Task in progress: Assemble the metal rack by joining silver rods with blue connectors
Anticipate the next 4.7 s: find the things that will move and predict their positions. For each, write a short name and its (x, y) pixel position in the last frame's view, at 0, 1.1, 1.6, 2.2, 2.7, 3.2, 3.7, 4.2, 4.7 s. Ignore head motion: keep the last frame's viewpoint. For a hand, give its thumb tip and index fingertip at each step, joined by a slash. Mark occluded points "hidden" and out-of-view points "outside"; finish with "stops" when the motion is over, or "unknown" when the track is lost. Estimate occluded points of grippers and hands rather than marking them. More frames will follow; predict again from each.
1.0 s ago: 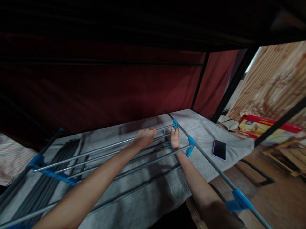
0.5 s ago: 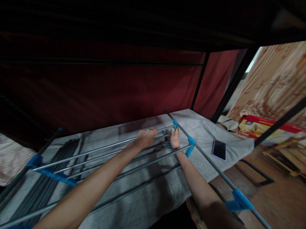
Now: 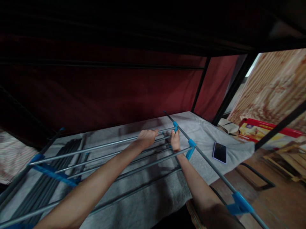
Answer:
silver metal rod: (112, 144) (115, 144) (116, 145) (112, 144) (124, 141) (128, 142) (133, 141) (136, 140) (136, 142)
left hand: (157, 135)/(157, 135) (155, 135)/(157, 134) (155, 136)/(157, 135) (155, 136)/(157, 136) (151, 139)/(155, 130) (43, 144)/(42, 148) (59, 151)/(57, 156) (72, 154)/(63, 156) (73, 154)/(66, 155)

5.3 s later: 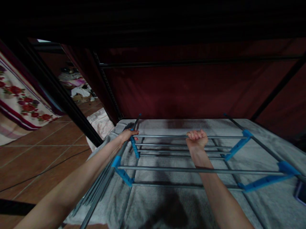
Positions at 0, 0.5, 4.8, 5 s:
metal rack frame with blue connectors: (184, 165) (185, 166) (173, 165) (170, 163)
left hand: (141, 133)/(137, 132) (141, 132)/(137, 133) (134, 125)/(130, 121) (141, 126)/(139, 121)
right hand: (201, 128)/(201, 139) (201, 129)/(201, 139) (225, 148)/(227, 152) (225, 148)/(226, 152)

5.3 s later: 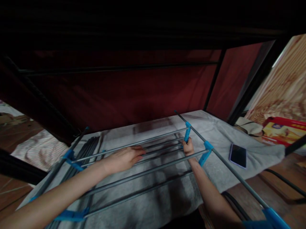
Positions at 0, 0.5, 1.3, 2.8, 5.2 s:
metal rack frame with blue connectors: (146, 169) (147, 168) (147, 168) (147, 170) (138, 173)
left hand: (143, 158)/(147, 158) (155, 147)/(157, 141) (163, 145)/(164, 144) (185, 137)/(184, 139) (68, 145)/(71, 149)

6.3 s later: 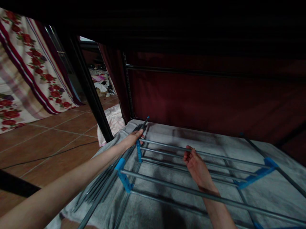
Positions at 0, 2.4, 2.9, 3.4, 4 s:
metal rack frame with blue connectors: (186, 181) (205, 183) (202, 185) (190, 184) (187, 187)
silver metal rod: (196, 152) (180, 146) (183, 146) (185, 149) (197, 152)
right hand: (193, 149)/(188, 148) (218, 153)/(210, 153) (213, 153)/(207, 151) (202, 181)/(202, 182) (195, 176)/(192, 173)

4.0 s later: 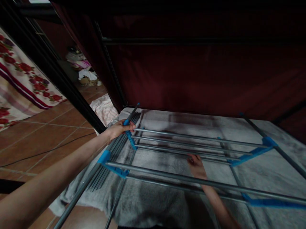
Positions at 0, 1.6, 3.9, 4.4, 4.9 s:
metal rack frame with blue connectors: (179, 170) (179, 169) hidden (183, 163) (183, 163)
right hand: (188, 159)/(186, 156) (183, 158)/(179, 156) (201, 169)/(198, 169) (198, 175)/(194, 174) (197, 174)/(194, 174)

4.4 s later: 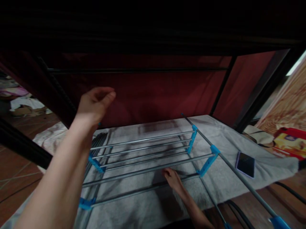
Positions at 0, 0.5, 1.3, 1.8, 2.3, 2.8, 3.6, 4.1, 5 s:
left hand: (115, 94)/(112, 91) (132, 193)/(136, 191) (104, 166)/(105, 167) (103, 167)/(105, 167) (103, 167)/(105, 168) (103, 167)/(105, 167) (103, 168)/(105, 167) (103, 168)/(105, 167) (105, 175)/(103, 169)
right hand: (164, 173)/(162, 173) (163, 172)/(162, 173) (149, 162)/(146, 157) (139, 161)/(139, 160) (140, 161)/(139, 161) (140, 160)/(139, 160) (139, 160)/(139, 160) (139, 159)/(139, 161) (143, 166)/(139, 163)

